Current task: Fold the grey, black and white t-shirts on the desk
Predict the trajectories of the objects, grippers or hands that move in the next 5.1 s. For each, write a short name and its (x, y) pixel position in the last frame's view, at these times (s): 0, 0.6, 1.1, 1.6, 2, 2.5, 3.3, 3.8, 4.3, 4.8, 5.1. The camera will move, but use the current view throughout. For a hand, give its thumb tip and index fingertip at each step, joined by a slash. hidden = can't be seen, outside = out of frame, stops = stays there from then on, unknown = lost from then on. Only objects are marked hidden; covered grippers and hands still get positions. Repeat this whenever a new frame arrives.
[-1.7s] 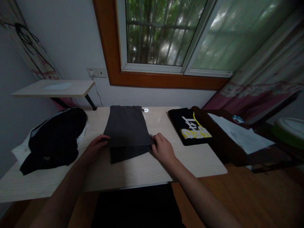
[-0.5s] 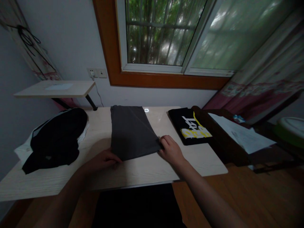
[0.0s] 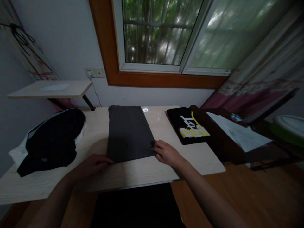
grey t-shirt: (129, 134) (130, 135) (129, 141) (129, 149) (128, 149) (130, 150) (132, 150) (132, 151) (134, 153) stops
left hand: (107, 163)/(113, 163) (113, 142)/(110, 132) (109, 152)/(112, 144) (108, 156)/(111, 152) (111, 132)/(107, 125) (112, 136)/(110, 131) (114, 141)/(111, 142) (117, 135)/(116, 129) (120, 132)/(117, 130) (120, 135)/(117, 130) (119, 140)/(114, 139)
right hand: (157, 153)/(150, 150) (152, 136)/(151, 130) (154, 151)/(152, 151) (154, 152)/(151, 151) (148, 130)/(147, 123) (149, 134)/(146, 131) (151, 141)/(150, 139) (151, 140)/(148, 137) (148, 134)/(148, 134) (124, 118)/(119, 117) (123, 116)/(120, 116)

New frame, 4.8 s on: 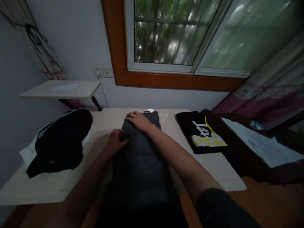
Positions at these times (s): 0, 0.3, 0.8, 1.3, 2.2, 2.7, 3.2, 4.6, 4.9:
left hand: (127, 139)/(124, 133) (126, 144)/(121, 143) (120, 141)/(118, 140) (120, 146)/(121, 141) (119, 138)/(123, 136) (124, 134)/(124, 130) (127, 125)/(129, 122) (118, 138)/(116, 128) (116, 142)/(116, 133)
right hand: (132, 121)/(126, 120) (131, 118)/(128, 118) (133, 112)/(129, 110) (126, 115)/(125, 116) (155, 123)/(154, 119) (155, 126)/(154, 125) (156, 121)/(153, 117) (157, 133)/(155, 126) (157, 133)/(156, 127)

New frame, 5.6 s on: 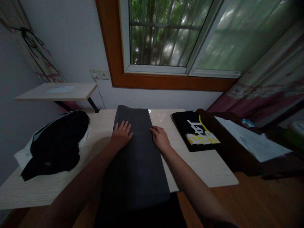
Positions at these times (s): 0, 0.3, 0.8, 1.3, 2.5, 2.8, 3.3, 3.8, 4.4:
left hand: (132, 133)/(133, 125) (128, 134)/(127, 125) (123, 135)/(122, 127) (122, 135)/(122, 127) (118, 133)/(119, 127) (118, 128)/(120, 123) (119, 125)/(121, 117) (130, 135)/(131, 128) (109, 145)/(115, 139)
right hand: (154, 134)/(149, 129) (155, 133)/(151, 129) (135, 140)/(135, 130) (144, 141)/(144, 133) (153, 135)/(151, 132) (152, 130)/(150, 128) (151, 129)/(151, 123) (135, 137)/(137, 129) (157, 140)/(153, 134)

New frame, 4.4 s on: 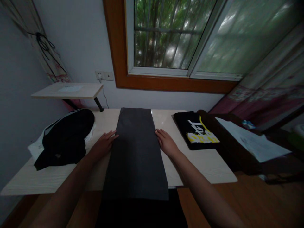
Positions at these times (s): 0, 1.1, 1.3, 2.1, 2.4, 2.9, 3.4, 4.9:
grey t-shirt: (136, 153) (136, 153) (136, 153) (137, 151) (138, 139) (138, 133) (138, 133) (139, 139)
left hand: (113, 141)/(119, 136) (117, 149)/(125, 145) (116, 148)/(124, 144) (117, 151)/(121, 152) (119, 135)/(123, 136) (122, 135)/(122, 128) (119, 135)/(115, 128) (120, 136)/(122, 130)
right hand: (159, 138)/(155, 132) (154, 151)/(150, 147) (154, 152)/(150, 147) (157, 154)/(154, 153) (159, 137)/(158, 138) (154, 131)/(151, 133) (157, 135)/(157, 132) (156, 141)/(154, 134)

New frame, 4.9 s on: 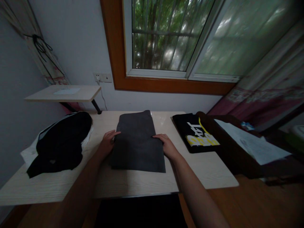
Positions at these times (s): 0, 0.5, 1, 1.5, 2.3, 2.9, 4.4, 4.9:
left hand: (118, 140)/(121, 133) (118, 140)/(120, 133) (119, 140)/(121, 135) (120, 145)/(123, 140) (125, 150)/(130, 143) (124, 150)/(129, 145) (120, 142)/(125, 136) (120, 136)/(124, 135)
right hand: (155, 144)/(153, 137) (156, 144)/(153, 140) (157, 144)/(155, 143) (157, 148)/(159, 151) (158, 150)/(157, 149) (159, 152)/(157, 149) (156, 142)/(154, 134) (157, 138)/(155, 136)

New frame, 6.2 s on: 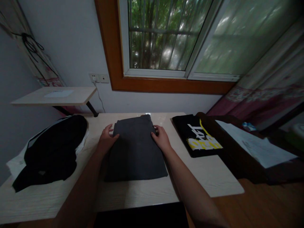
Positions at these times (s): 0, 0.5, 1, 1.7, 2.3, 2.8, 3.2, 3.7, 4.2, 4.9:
grey t-shirt: (135, 150) (136, 157) (137, 161) (137, 157) (137, 158) (137, 157) (137, 150) stops
left hand: (119, 134)/(112, 125) (116, 143)/(115, 129) (119, 135)/(117, 127) (118, 130)/(113, 125) (117, 130)/(115, 129) (117, 126)/(114, 127) (117, 120)/(113, 119) (117, 122)/(115, 119) (135, 133)/(136, 127) (121, 134)/(121, 126)
right hand: (153, 133)/(154, 126) (152, 143)/(150, 137) (155, 136)/(153, 132) (152, 132)/(152, 125) (154, 132)/(152, 126) (156, 130)/(153, 126) (156, 123)/(154, 119) (152, 124)/(150, 118) (139, 129)/(138, 123) (149, 133)/(151, 127)

